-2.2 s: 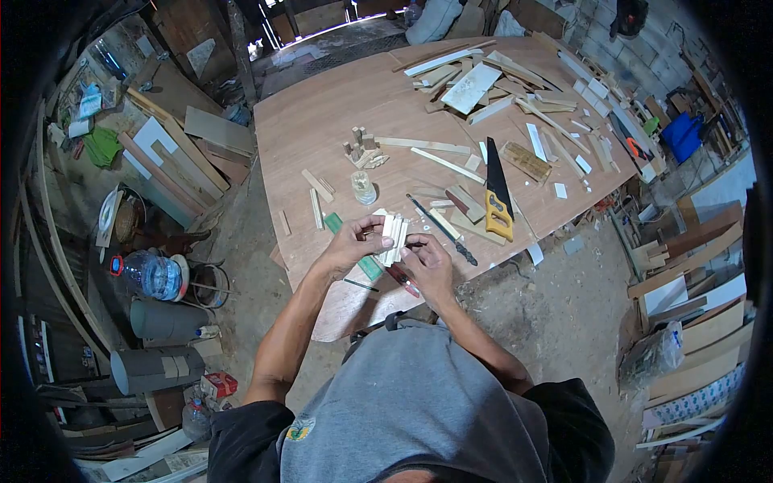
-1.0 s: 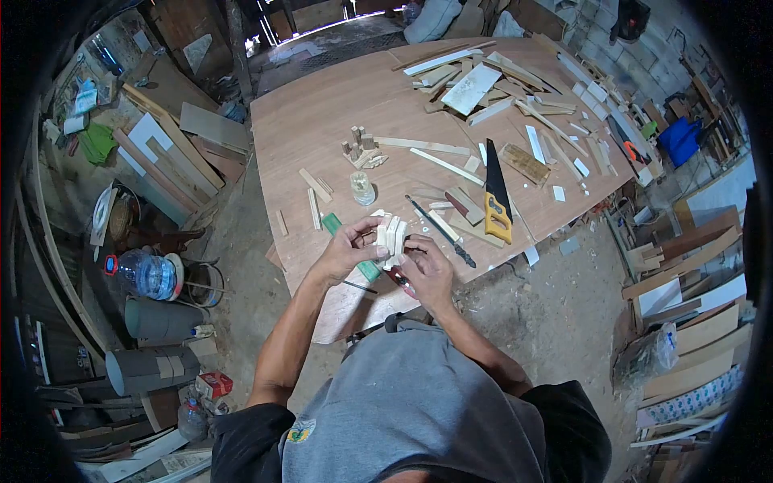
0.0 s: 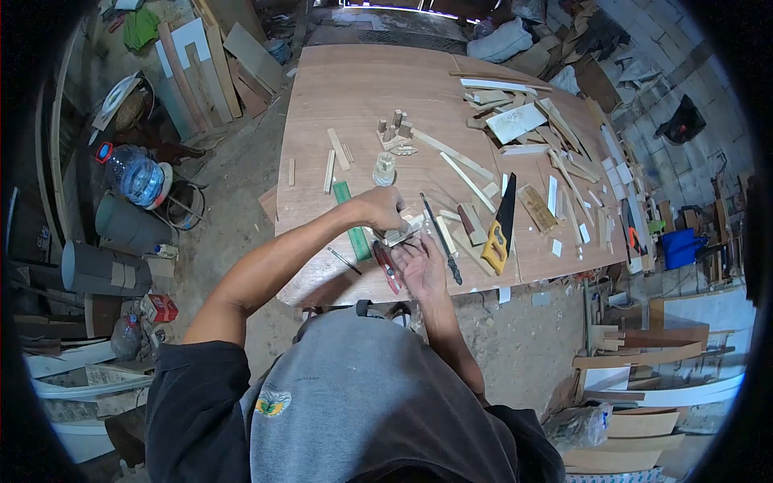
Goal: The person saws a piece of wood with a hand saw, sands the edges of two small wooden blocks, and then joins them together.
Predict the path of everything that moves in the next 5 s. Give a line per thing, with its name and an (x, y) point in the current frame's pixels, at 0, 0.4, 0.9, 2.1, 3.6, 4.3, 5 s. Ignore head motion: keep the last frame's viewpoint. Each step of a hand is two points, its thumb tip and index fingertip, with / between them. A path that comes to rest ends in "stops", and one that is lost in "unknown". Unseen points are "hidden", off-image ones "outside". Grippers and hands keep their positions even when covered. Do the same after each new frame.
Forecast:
small slatted wooden assembly: (405, 229) (398, 234) (396, 226) (378, 234) (387, 242) (314, 243) (311, 231)
small flat wooden block: hidden hidden hidden hidden hidden (389, 258) (391, 279)
left hand: (407, 229)/(395, 212) (408, 234)/(398, 217) (394, 208)/(394, 223) (365, 224)/(383, 232) (378, 246)/(373, 248) (314, 250)/(301, 242) (314, 243)/(301, 221)
right hand: (425, 232)/(409, 234) (424, 221)/(405, 230) (416, 219)/(402, 230) (395, 240)/(389, 241) (397, 251)/(400, 248) (391, 256)/(389, 257) (387, 282)/(390, 277)

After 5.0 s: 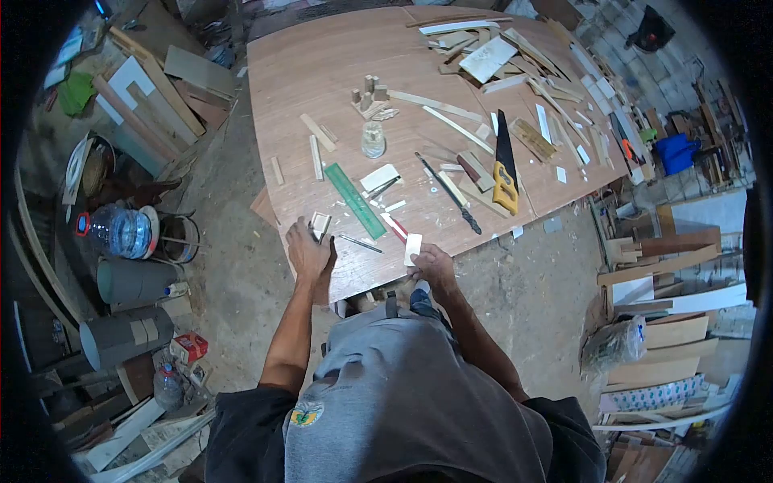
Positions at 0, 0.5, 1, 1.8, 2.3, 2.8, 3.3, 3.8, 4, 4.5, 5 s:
small slatted wooden assembly: (319, 226) (322, 225) (335, 236) (393, 199) (396, 202) (404, 207) (411, 209) (407, 208) (404, 209) (401, 207) (389, 206)
small flat wooden block: (413, 249) (436, 227) (436, 227) hidden hidden hidden hidden hidden hidden hidden hidden
short pale wooden stick: (453, 188) (453, 188) (442, 192) (410, 204) (416, 216) (420, 218) (429, 222) (426, 220) (424, 220) (424, 224) (416, 224)
left hand: (326, 237)/(305, 219) (328, 244)/(312, 226) (342, 249)/(341, 242) (407, 222)/(399, 188) (412, 228)/(408, 199) (412, 216)/(420, 204) (418, 211)/(426, 210) (412, 212)/(419, 206) (409, 216)/(415, 204) (409, 221)/(417, 199) (402, 209)/(410, 195)
right hand: (413, 255)/(413, 248) (450, 225)/(453, 216) (456, 189)/(454, 180) (417, 212)/(415, 188) (420, 220)/(418, 197) (426, 229)/(426, 206) (433, 227)/(431, 206) (436, 225)/(426, 201) (431, 229)/(426, 203) (428, 239)/(430, 216) (421, 246)/(429, 218)

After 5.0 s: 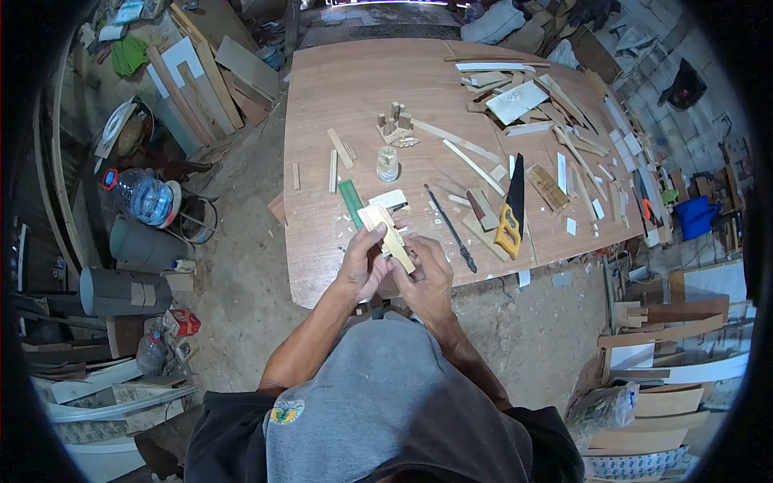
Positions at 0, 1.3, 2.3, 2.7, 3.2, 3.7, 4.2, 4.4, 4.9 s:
small slatted wooden assembly: (372, 221) (372, 229) (395, 235) (395, 231) stops
left hand: (382, 226)/(395, 215) (386, 225)/(395, 224) (394, 253)/(390, 236) (400, 245)/(387, 229) (395, 243)/(380, 232) (393, 248)/(388, 233) stops
right hand: (396, 263)/(407, 239) (409, 251)/(414, 233) (412, 252)/(409, 246) (413, 252)/(407, 250) (407, 253)/(402, 251) stops

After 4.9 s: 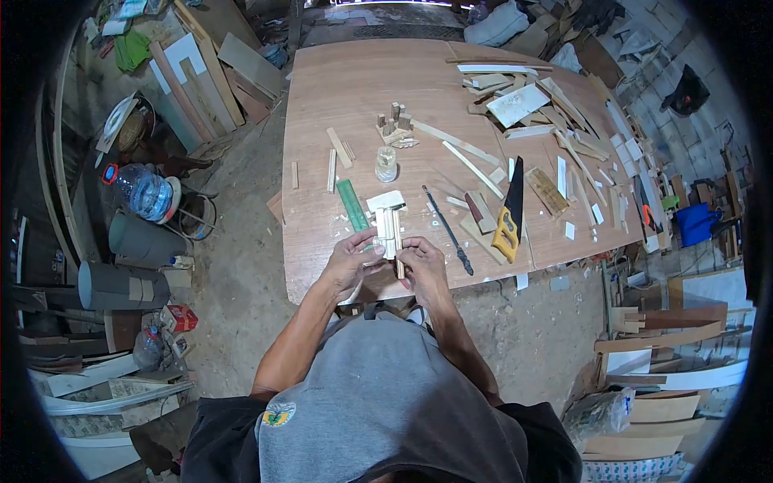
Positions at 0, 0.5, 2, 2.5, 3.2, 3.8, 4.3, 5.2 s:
small slatted wooden assembly: (385, 232) (383, 231) (324, 243) stops
short pale wooden stick: (397, 244) (396, 241) (442, 257) (444, 258) (442, 254) (444, 257) (374, 278) (338, 286)
hand saw with yellow handle: (512, 211) (512, 211) (512, 211) (512, 211) (512, 211) (512, 211) (512, 208) (454, 353)
left hand: (383, 248)/(381, 232) (381, 248)/(378, 229) (437, 254)/(433, 243) (436, 254)/(429, 245) (436, 251)/(429, 245) (442, 263)/(443, 254) (362, 280)/(362, 285) (334, 286)/(334, 284)
right hand: (399, 252)/(400, 244) (396, 251)/(395, 240) (442, 270)/(447, 260) (449, 270)/(452, 261) (447, 267)/(451, 259) (448, 262)/(444, 260) (493, 250)/(501, 226) (448, 383)/(440, 378)

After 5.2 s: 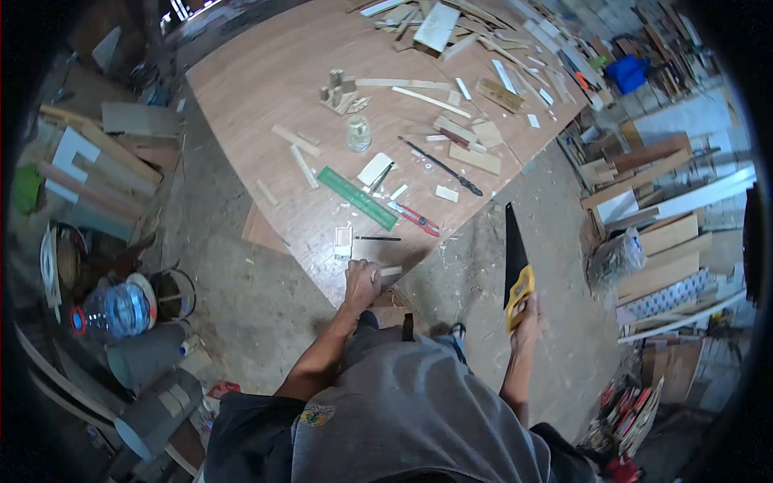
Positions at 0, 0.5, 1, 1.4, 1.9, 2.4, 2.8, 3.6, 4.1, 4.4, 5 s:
short pale wooden stick: (385, 272) (395, 278) (394, 285) (390, 293) (379, 303) (378, 300) (372, 299) (377, 301) stops
hand saw with yellow handle: (517, 268) (487, 324) (473, 350) (436, 366) (355, 331) (352, 326) (349, 330) (348, 329) (348, 329) (325, 344) (361, 328)
left hand: (379, 274)/(378, 272) (384, 279)/(385, 275) (381, 283)/(383, 277) (380, 285)/(382, 279) (371, 294)/(374, 285) (368, 287)/(374, 283) (348, 289)/(351, 280) (372, 294)/(375, 281) stops
right hand: (534, 294)/(524, 294) (488, 369)/(483, 361) (471, 392)/(471, 381) (415, 412)/(424, 401) (319, 364)/(336, 362) (315, 358)/(328, 356) (314, 359)/(328, 357) (312, 357)/(325, 354) (313, 354)/(326, 352) (290, 368)/(301, 365) (330, 354)/(343, 352)

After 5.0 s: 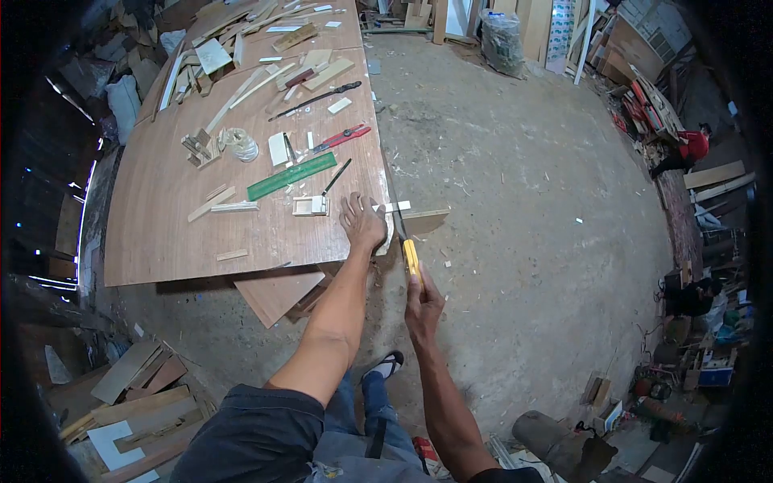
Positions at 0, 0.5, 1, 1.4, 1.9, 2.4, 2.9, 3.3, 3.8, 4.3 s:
hand saw with yellow handle: (401, 220) (393, 221) (413, 302) (407, 210) (398, 205) (413, 284) (403, 193) (396, 195) (405, 257) (410, 202)
right hand: (414, 279)/(420, 265) (402, 281)/(410, 266) (429, 368)/(436, 353) (420, 262)/(425, 250) (409, 258)/(414, 246) (427, 353)/(434, 340) (417, 244)/(422, 232) (407, 249)/(412, 235) (417, 322)/(423, 308) (426, 261)/(430, 249)

